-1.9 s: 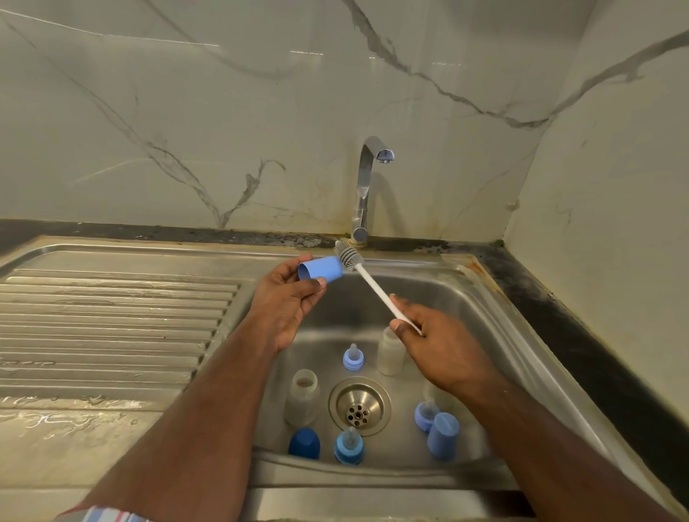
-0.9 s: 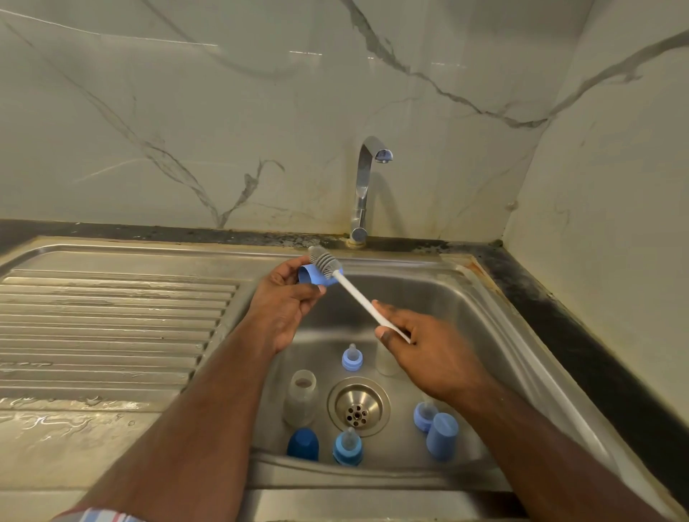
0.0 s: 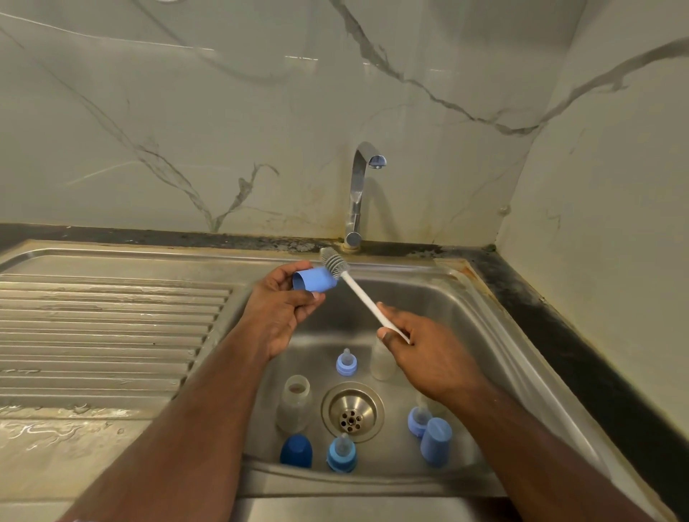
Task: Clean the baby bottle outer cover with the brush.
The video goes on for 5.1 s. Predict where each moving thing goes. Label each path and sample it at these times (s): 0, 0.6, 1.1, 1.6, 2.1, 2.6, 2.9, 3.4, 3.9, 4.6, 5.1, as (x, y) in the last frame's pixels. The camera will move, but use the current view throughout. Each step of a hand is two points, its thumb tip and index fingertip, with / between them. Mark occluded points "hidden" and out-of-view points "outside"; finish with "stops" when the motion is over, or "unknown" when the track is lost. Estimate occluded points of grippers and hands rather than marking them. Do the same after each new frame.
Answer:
light blue bottle cap: (315, 280) (315, 280) (321, 280) (297, 274) (297, 274) (314, 282) (306, 288) stops
white and grey bottle brush: (380, 315) (377, 317) (365, 326) (365, 316) (369, 316) (374, 316) (369, 325) (368, 325) (372, 320) stops
left hand: (319, 298)/(312, 269) (316, 297)/(311, 265) (316, 302)/(313, 272) (289, 267)/(310, 271) (290, 267)/(310, 277) (328, 299)/(323, 278) (324, 301)/(311, 281) (323, 296)/(308, 281) (321, 297)/(308, 276) (326, 297)/(314, 283) (324, 298)/(314, 283)
right hand: (382, 324)/(378, 296) (379, 324)/(374, 297) (368, 331)/(362, 302) (368, 327)/(360, 299) (371, 328)/(363, 298) (375, 325)/(369, 296) (372, 333)/(364, 304) (372, 334)/(364, 305) (374, 329)/(369, 299) stops

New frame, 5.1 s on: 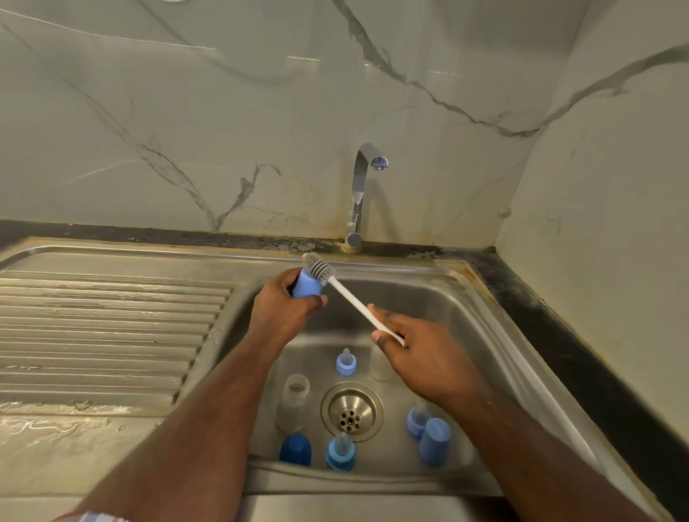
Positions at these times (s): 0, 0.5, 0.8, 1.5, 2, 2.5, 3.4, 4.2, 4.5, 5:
light blue bottle cap: (307, 285) (311, 288) (310, 289) (309, 281) (309, 275) (317, 282) (306, 283) (320, 284) (321, 281) (317, 277)
left hand: (325, 298)/(315, 282) (329, 301)/(316, 281) (329, 300)/(318, 280) (329, 288)/(319, 279) (318, 279)/(310, 267) (322, 296)/(317, 270) (320, 293)/(312, 268) (325, 300)/(310, 277) (324, 293)/(305, 279) (309, 276)/(302, 275)

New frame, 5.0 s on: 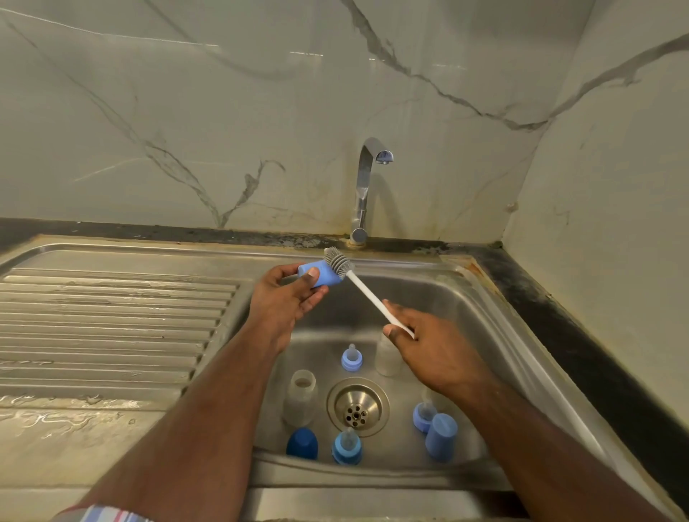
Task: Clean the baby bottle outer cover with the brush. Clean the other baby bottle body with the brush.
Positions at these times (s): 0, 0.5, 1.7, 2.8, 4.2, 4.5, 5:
light blue bottle cap: (322, 272) (311, 277) (322, 277) (319, 286) (323, 290) (328, 311) (324, 337)
white and grey bottle brush: (388, 314) (377, 317) (390, 313) (376, 318) (400, 313) (421, 322) (410, 331)
left hand: (314, 272)/(307, 271) (304, 259)/(313, 280) (323, 290)/(315, 265) (324, 293)/(314, 269) (324, 295)/(315, 271) (326, 318)/(323, 297) (315, 347)/(322, 323)
right hand: (388, 317)/(385, 290) (380, 325)/(376, 295) (390, 318)/(388, 293) (377, 323)/(373, 294) (396, 320)/(396, 297) (414, 334)/(410, 328) (409, 344)/(401, 343)

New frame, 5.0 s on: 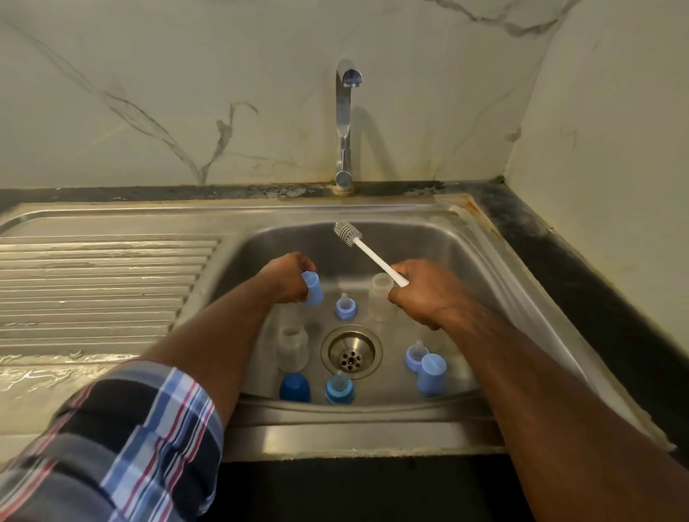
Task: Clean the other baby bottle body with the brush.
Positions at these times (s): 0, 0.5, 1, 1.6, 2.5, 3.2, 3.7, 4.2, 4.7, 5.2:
light blue bottle cap: (312, 286) (317, 300) (306, 300) stops
white and grey bottle brush: (394, 274) (389, 281) (387, 282) (386, 286) (377, 274) (371, 270) (358, 274) (354, 280) (352, 280) (347, 281)
clear baby bottle body: (292, 347) (292, 347) (292, 347) (298, 325) (289, 249) (274, 243) (257, 231) (271, 236) (289, 232) (291, 231)
left hand: (304, 297)/(311, 274) (305, 312)/(316, 285) (287, 303)/(300, 276) (302, 337)/(302, 315) (302, 244)/(282, 232) (277, 229)/(271, 222) (262, 222)/(247, 222) (282, 220)/(263, 220) (294, 225)/(285, 218) (296, 231)/(284, 210)
right hand: (393, 287)/(386, 287) (390, 296)/(381, 290) (390, 299)/(380, 291) (391, 304)/(380, 295) (370, 286)/(362, 275) (366, 273)/(359, 272) (366, 279)/(351, 276) (352, 283)/(345, 255) (347, 280)/(338, 255) (341, 281)/(329, 252)

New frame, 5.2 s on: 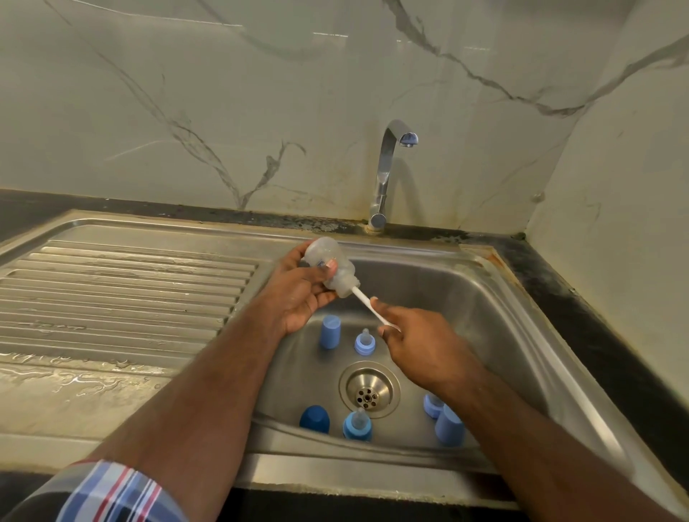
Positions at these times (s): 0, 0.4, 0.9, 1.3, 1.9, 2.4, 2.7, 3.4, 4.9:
left hand: (338, 267)/(326, 245) (334, 263)/(333, 257) (332, 260)/(321, 241) (336, 263)/(325, 235) (327, 258)/(317, 236) stops

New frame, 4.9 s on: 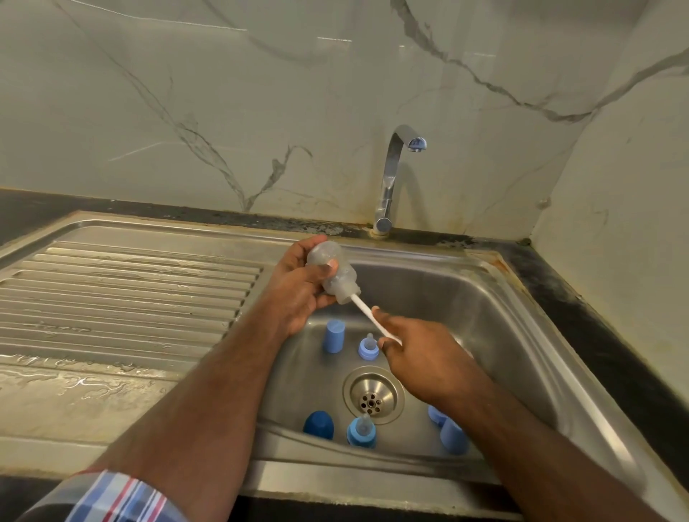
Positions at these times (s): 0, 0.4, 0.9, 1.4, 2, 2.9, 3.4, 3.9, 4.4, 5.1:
clear baby bottle body: (334, 270) (326, 264) (333, 265) (335, 263) (330, 261) (330, 260) (323, 257) stops
left hand: (335, 266)/(328, 244) (325, 262)/(318, 238) (324, 264)/(318, 248) (328, 265)/(322, 243) (320, 263)/(316, 243) (320, 262)/(314, 243) (315, 258)/(307, 241) (317, 249)/(300, 240) (315, 255)/(299, 244) (319, 257)/(307, 242)
right hand: (382, 332)/(370, 301) (391, 340)/(370, 318) (384, 333)/(369, 305) (380, 330)/(370, 299) (385, 335)/(369, 306) (387, 333)/(372, 305) (385, 334)/(372, 306) (386, 334)/(371, 307) (387, 336)/(372, 306) (379, 332)/(368, 302)

